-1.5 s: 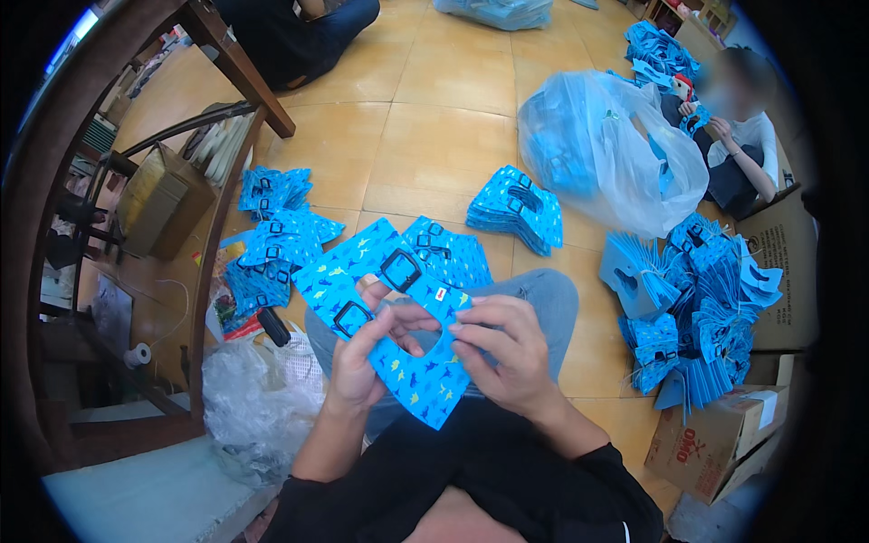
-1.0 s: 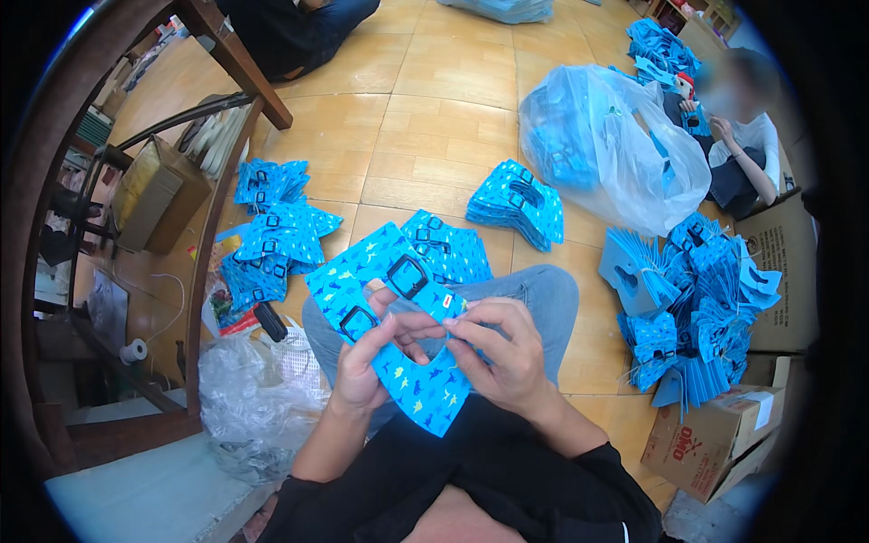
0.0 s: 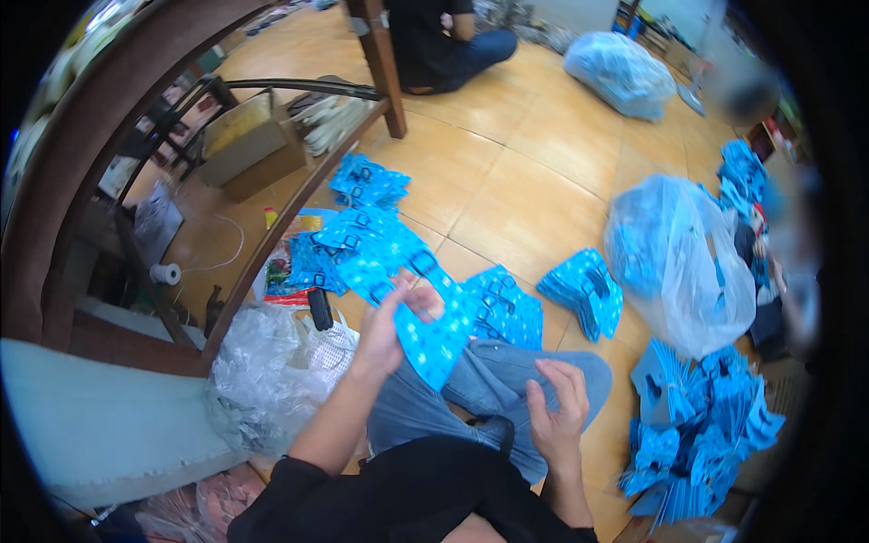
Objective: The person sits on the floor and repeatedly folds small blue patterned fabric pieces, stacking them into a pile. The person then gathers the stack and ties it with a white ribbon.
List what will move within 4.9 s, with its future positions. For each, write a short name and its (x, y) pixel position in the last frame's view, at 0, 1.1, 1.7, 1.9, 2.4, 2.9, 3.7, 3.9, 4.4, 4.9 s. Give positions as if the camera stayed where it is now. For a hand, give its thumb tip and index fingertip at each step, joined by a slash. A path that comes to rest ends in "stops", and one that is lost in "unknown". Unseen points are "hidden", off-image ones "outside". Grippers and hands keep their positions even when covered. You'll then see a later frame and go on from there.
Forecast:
blue patterned fabric piece with buckles: (407, 292) (368, 232) stops
blue patterned fabric piece with buckles: (505, 304) (500, 304) (515, 290) (548, 288) (521, 312) (521, 328) (526, 330) (523, 328) (498, 320) (505, 324)
left hand: (401, 281)/(412, 275) (417, 308)/(410, 299) (413, 294)/(403, 295) (402, 282)/(403, 288) (402, 305)/(407, 293) (434, 310)/(438, 287) (426, 322)/(430, 293) (425, 324)/(429, 295) (465, 346)/(470, 311) (464, 358)/(480, 325)
right hand: (529, 383)/(539, 365) (514, 337)/(530, 311) (538, 320)/(535, 318) (585, 328)/(579, 319) (587, 338)/(582, 316) (585, 348)/(578, 325) (596, 352)/(597, 326) (595, 351)/(597, 326) (569, 351)/(601, 331) (509, 378)/(522, 369)

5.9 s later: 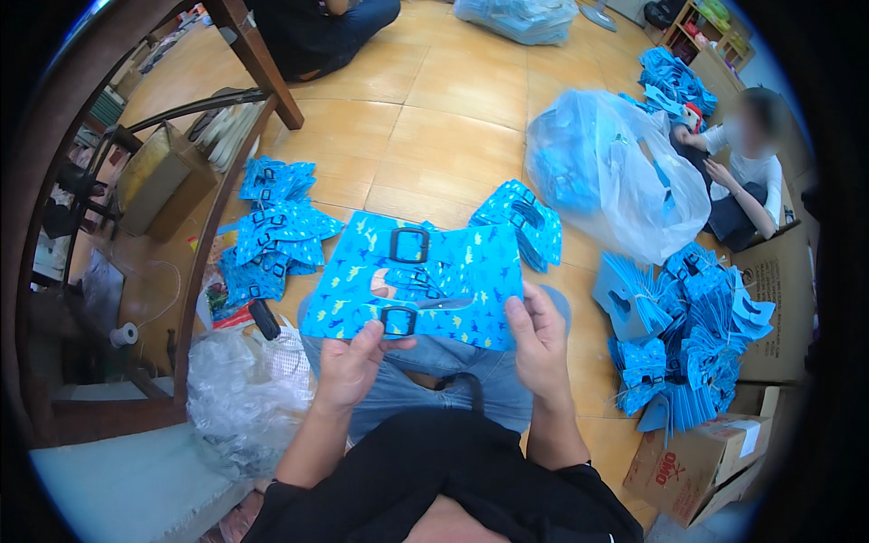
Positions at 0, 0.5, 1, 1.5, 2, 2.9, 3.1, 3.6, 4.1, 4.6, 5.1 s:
blue patterned fabric piece with buckles: (411, 281) (436, 312) (447, 352) (443, 297) (433, 315) (425, 286) (425, 276) (436, 292) (437, 274) (530, 213) (525, 215)
left hand: (371, 324)/(375, 286) (374, 319)/(386, 293) (417, 346)/(424, 315) (434, 346)/(435, 306) (436, 348)/(429, 299) (342, 306)/(356, 267) (358, 310)/(352, 263) (363, 309)/(366, 297) (348, 297)/(345, 270) (345, 294)/(335, 285) (347, 293)/(336, 285)
right hand: (511, 303)/(500, 277) (513, 287)/(533, 254) (467, 315)/(462, 309) (451, 323)/(460, 296) (477, 306)/(474, 306) (525, 293)/(510, 271) (518, 300)/(513, 268) (516, 304)/(521, 300) (509, 291)/(507, 274) (571, 240)/(568, 232) (565, 245)/(572, 239)

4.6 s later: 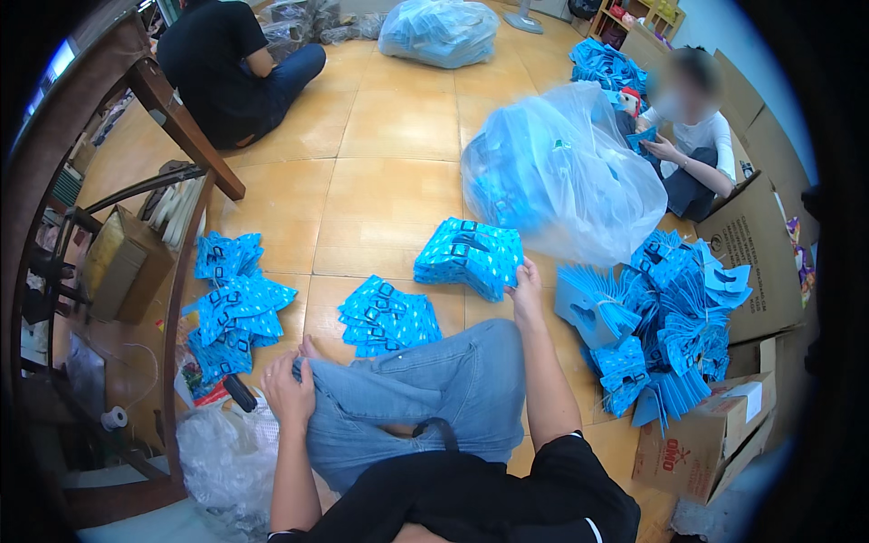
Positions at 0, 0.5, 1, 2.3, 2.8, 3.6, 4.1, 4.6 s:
blue patterned fabric piece with buckles: (391, 312) (391, 312) (379, 310) (371, 301) (382, 314) (337, 357) (338, 356) (344, 351)
left hand: (304, 363)/(294, 355) (306, 362)/(294, 355) (306, 361)/(298, 354) (300, 354)/(290, 349) (276, 358)/(273, 355) (323, 393)/(317, 363) (305, 394)/(307, 370) (294, 390)/(305, 369)
right hand: (520, 265)/(516, 256) (517, 268)/(523, 260) (411, 328)/(424, 298) (396, 333)/(400, 309) (407, 358)/(416, 330) (440, 355)/(436, 329) (457, 351)/(448, 322) (464, 349)/(453, 320)

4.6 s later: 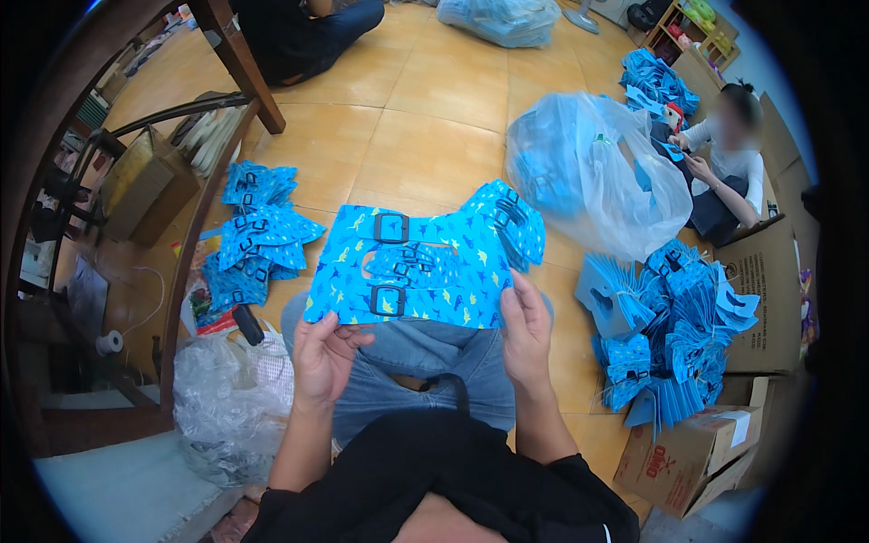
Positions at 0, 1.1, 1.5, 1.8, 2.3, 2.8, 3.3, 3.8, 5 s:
blue patterned fabric piece with buckles: (405, 266) (412, 290) (424, 302) (431, 302) (404, 313) (430, 298) (430, 347) (420, 286) (500, 212)
left hand: (325, 313)/(341, 292) (321, 312)/(338, 292) (356, 329)/(361, 308) (358, 329)/(366, 311) (405, 337)/(395, 294) (414, 346)/(415, 323) (414, 361)/(428, 346) (340, 307)/(343, 285) (327, 293)/(318, 287)
right hand: (507, 295)/(499, 267) (516, 298)/(501, 271) (500, 306)/(495, 295) (498, 304)/(495, 289) (424, 336)/(432, 304) (437, 332)/(445, 294) (483, 293)/(482, 272) (505, 290)/(497, 273) (426, 274)/(434, 253)

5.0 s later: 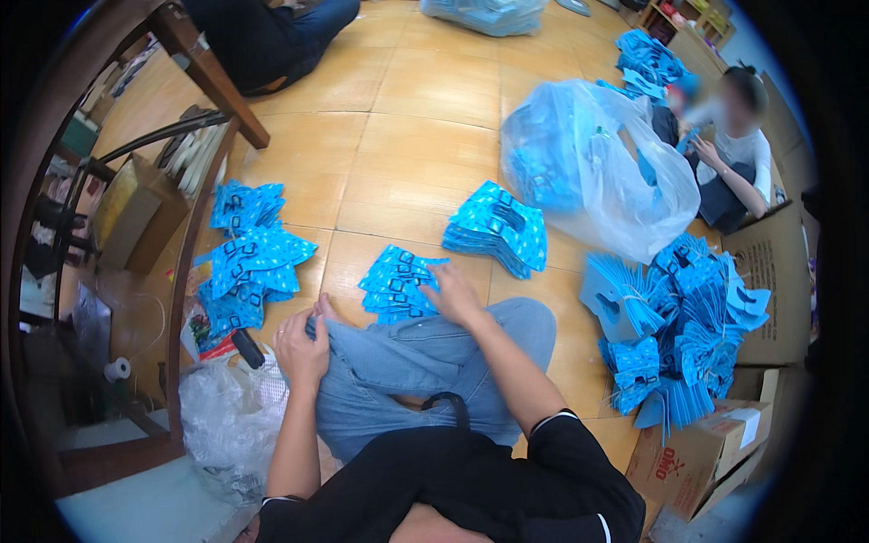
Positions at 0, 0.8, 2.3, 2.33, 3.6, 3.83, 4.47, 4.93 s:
blue patterned fabric piece with buckles: (406, 278) (416, 282) (568, 196) (574, 196) (398, 293) (410, 321) (419, 337) (410, 349)
blue patterned fabric piece with buckles: hidden (379, 265) (355, 254) (355, 253) hidden hidden (408, 282) (408, 282)
left hand: (319, 320)/(311, 313) (324, 321)/(317, 313) (363, 288)/(353, 275) (363, 288)/(352, 275) (420, 352)/(415, 314) (342, 347)/(333, 313) (339, 358)/(340, 345) (316, 355)/(338, 342)
right hand: (423, 289)/(430, 266) (396, 295)/(412, 273) (585, 215)/(582, 198) (592, 218)/(589, 199) (465, 339)/(455, 313) (497, 326)/(490, 297) (493, 341)/(493, 334) (508, 324)/(482, 315)

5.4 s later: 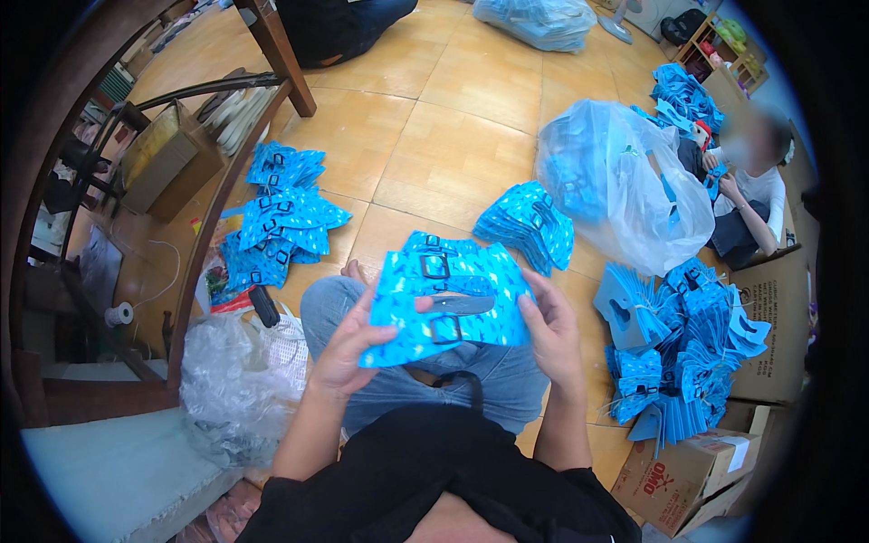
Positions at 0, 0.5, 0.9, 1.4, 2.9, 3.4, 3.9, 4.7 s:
blue patterned fabric piece with buckles: (445, 304) (448, 318) (482, 309) (476, 319) (536, 211) stops
blue patterned fabric piece with buckles: (437, 246) (437, 246) (437, 246) (437, 246) (437, 246) (439, 267) (422, 257) (447, 296)
left hand: (392, 325)/(399, 278) (442, 341)/(438, 293) (449, 363)/(454, 324) (454, 362)/(460, 351) (334, 279)/(322, 271) (340, 278)/(328, 272) (383, 271)/(385, 255) (426, 320)/(444, 299)
right hand: (519, 300)/(523, 275) (488, 312)/(480, 305) (470, 323)/(481, 297) (466, 318)/(472, 306) (534, 247)/(544, 236) (443, 283)/(445, 273) (450, 278)/(446, 258) (485, 296)/(470, 290)

